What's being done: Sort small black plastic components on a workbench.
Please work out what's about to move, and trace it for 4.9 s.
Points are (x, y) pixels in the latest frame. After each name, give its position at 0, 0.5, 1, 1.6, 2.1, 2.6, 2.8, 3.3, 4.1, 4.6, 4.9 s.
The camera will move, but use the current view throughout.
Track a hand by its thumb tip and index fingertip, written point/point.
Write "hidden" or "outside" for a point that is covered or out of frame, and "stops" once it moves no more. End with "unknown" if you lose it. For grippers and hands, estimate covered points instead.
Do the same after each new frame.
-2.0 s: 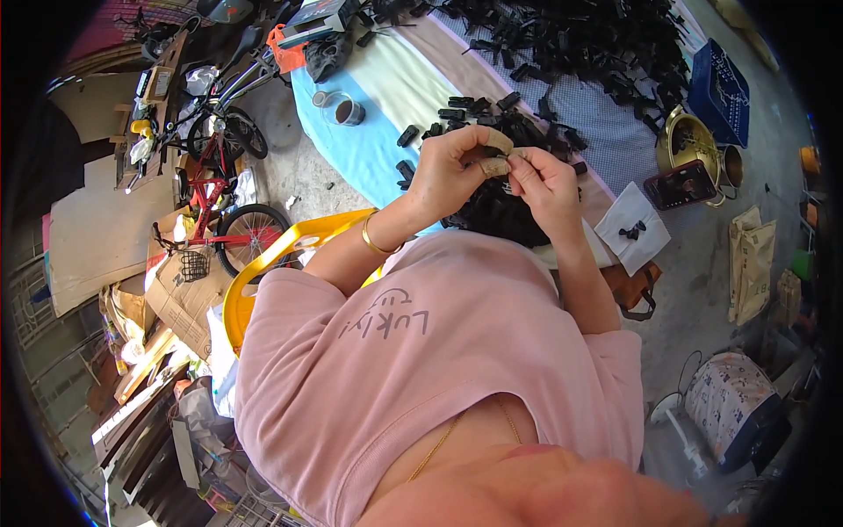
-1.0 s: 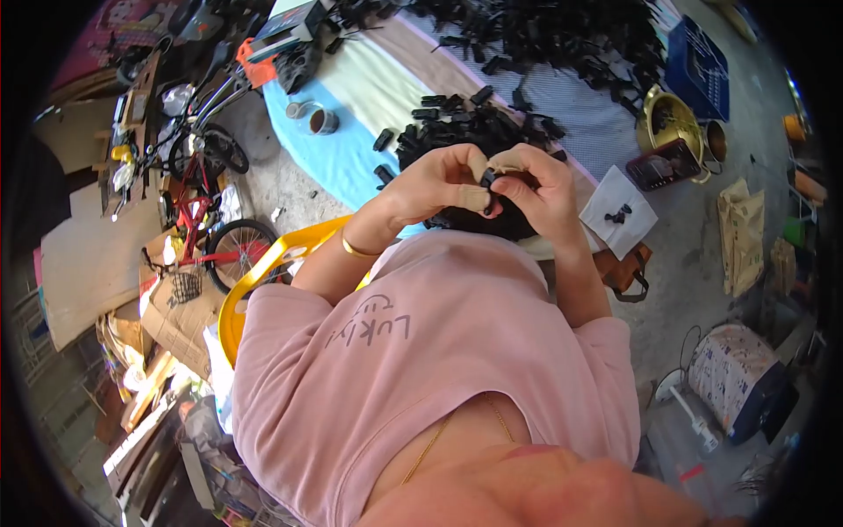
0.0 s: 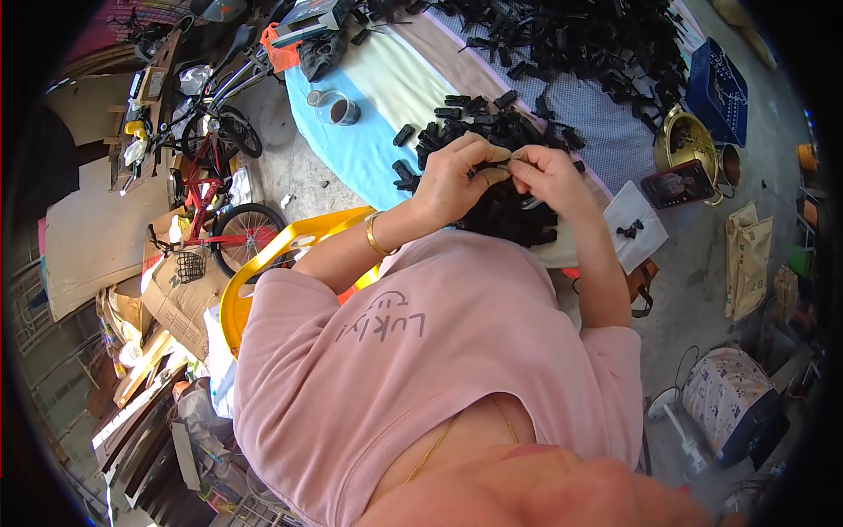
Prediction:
small black plastic part: hidden (535, 75) (515, 103) (510, 132) (497, 153) (495, 144) (514, 176) (508, 159) hidden hidden hidden
small black plastic part: hidden hidden (584, 124) (584, 124) (584, 124) (584, 124) (584, 124) (584, 124) (560, 112) (548, 107) (513, 122)
small metal trimming tool: (527, 200) hidden hidden (519, 146) (517, 190) (529, 177) (529, 184) (528, 201) (585, 118) (576, 121) (535, 137)
left hand: (499, 173)/(504, 154) (504, 189)/(510, 164) (513, 141)/(501, 81) (506, 149)/(506, 116) (506, 160)/(505, 143) (485, 126)/(505, 117) (506, 169)/(519, 148) (517, 179)/(518, 146) (499, 176)/(513, 142) (513, 169)/(517, 110) (523, 163)/(522, 101)
right hand: (515, 157)/(510, 166) (541, 86)/(550, 77) (517, 120)/(516, 112) (531, 142)/(521, 144) (515, 152)/(507, 161) (524, 180)/(529, 169) (522, 188)/(532, 173) (532, 172)/(518, 168) (568, 114)/(579, 113) (558, 114)/(565, 105) (521, 138)/(522, 123)

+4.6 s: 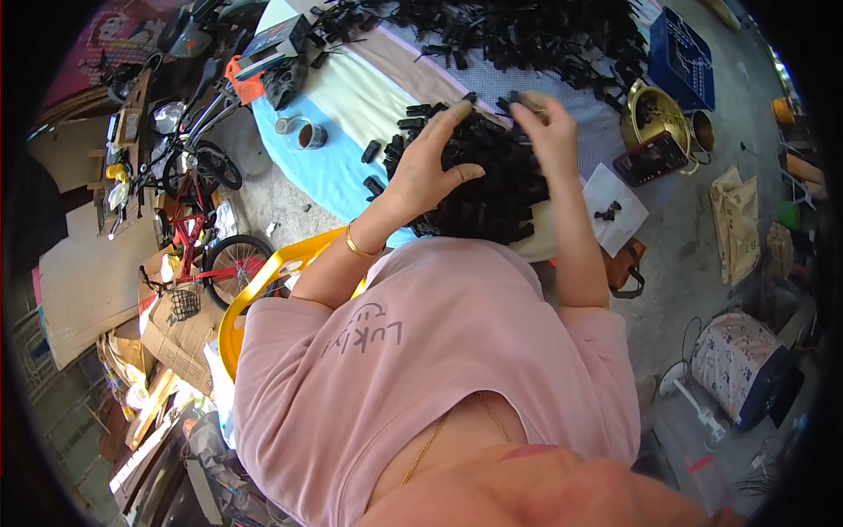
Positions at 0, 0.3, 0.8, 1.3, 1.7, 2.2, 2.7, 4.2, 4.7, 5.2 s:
small black plastic part: (507, 103) (469, 123) (467, 134) (461, 147) (459, 153) (459, 153) (460, 140) (457, 166) hidden hidden
small black plastic part: hidden hidden hidden hidden hidden hidden hidden hidden (523, 120) (479, 159)
small metal trimming tool: (535, 112) (491, 135) (475, 147) (480, 187) (481, 191) (482, 188) (481, 195) (486, 202) (493, 182) (499, 163)
left hand: (475, 169)/(470, 110) (482, 162)/(473, 100) (470, 158)/(459, 118) (469, 165)/(465, 135) (466, 170)/(468, 142) (471, 171)/(466, 140) (460, 153)/(456, 122) (472, 177)/(471, 159) (448, 161)/(452, 128) (452, 138)/(484, 148)
right hand: (515, 108)/(523, 98) (477, 138)/(477, 122) (482, 143)/(476, 143) (482, 154)/(475, 156) (482, 159)/(474, 159) (482, 155)/(474, 157) (477, 155)/(470, 156) (479, 171)/(468, 172) (514, 118)/(531, 113) (492, 171)/(490, 150)

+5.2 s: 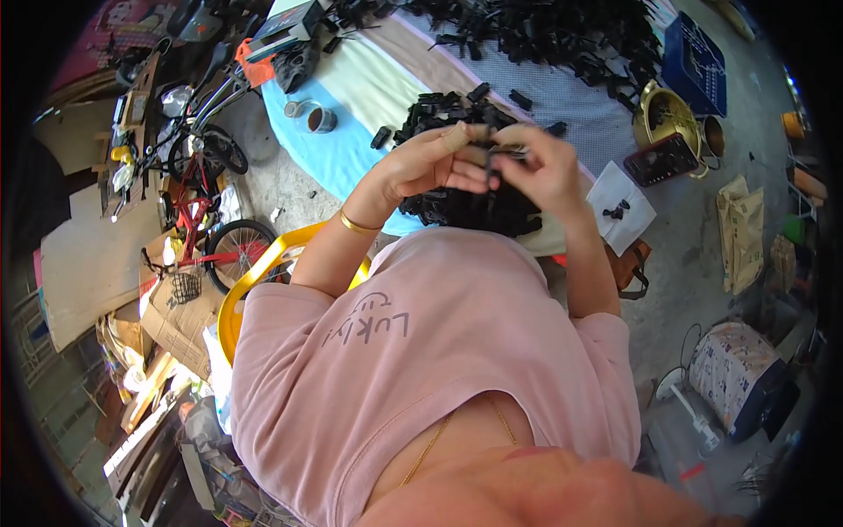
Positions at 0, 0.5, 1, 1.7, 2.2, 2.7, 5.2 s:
small black plastic part: (491, 148) (474, 166) (474, 150) (468, 160) (491, 169) (498, 187) hidden
small metal trimming tool: (511, 153) (499, 154) (487, 156) (502, 158) (513, 159) hidden hidden
left hand: (465, 125)/(496, 137) (474, 170)/(492, 153) (492, 170)/(486, 137) (481, 166)/(478, 148) (482, 185)/(505, 141) (488, 201)/(489, 185) (477, 146)/(482, 112)
right hand: (504, 160)/(503, 139) (499, 181)/(496, 178) (496, 156)/(488, 151) (488, 161)/(477, 162) (496, 172)/(503, 154) (504, 193)/(506, 177) (503, 164)/(503, 154)

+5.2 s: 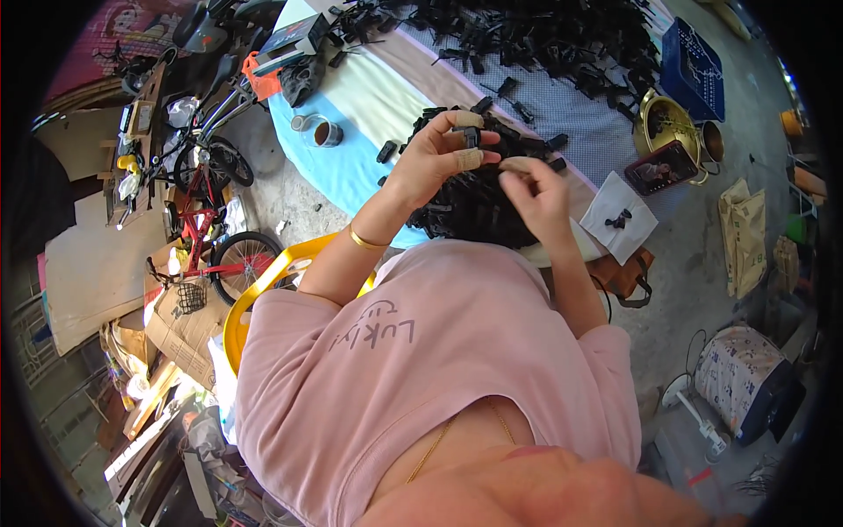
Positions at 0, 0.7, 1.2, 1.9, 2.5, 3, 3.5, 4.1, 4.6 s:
small black plastic part: (472, 137) (471, 165) (481, 172) (489, 178) (478, 171) (450, 153) hidden hidden hidden
small black plastic part: hidden hidden hidden hidden hidden hidden (452, 120) (470, 144) (461, 162)
small metal trimming tool: hidden hidden hidden hidden hidden hidden (500, 111) (486, 155) (481, 196)
left hand: (480, 160)/(484, 126) (483, 170)/(481, 159) (487, 198)/(497, 146) (487, 195)/(480, 187) (484, 179)/(485, 158) (463, 169)/(461, 142) (456, 148)/(447, 119) (480, 159)/(478, 133) (479, 170)/(473, 155)
right hand: (505, 176)/(505, 166) (492, 168)/(480, 167) (486, 186)/(493, 172) (504, 184)/(499, 170) (497, 176)/(493, 180) (491, 117)/(492, 112) (503, 107)/(506, 105) (498, 157)/(486, 153) (484, 160)/(472, 162)

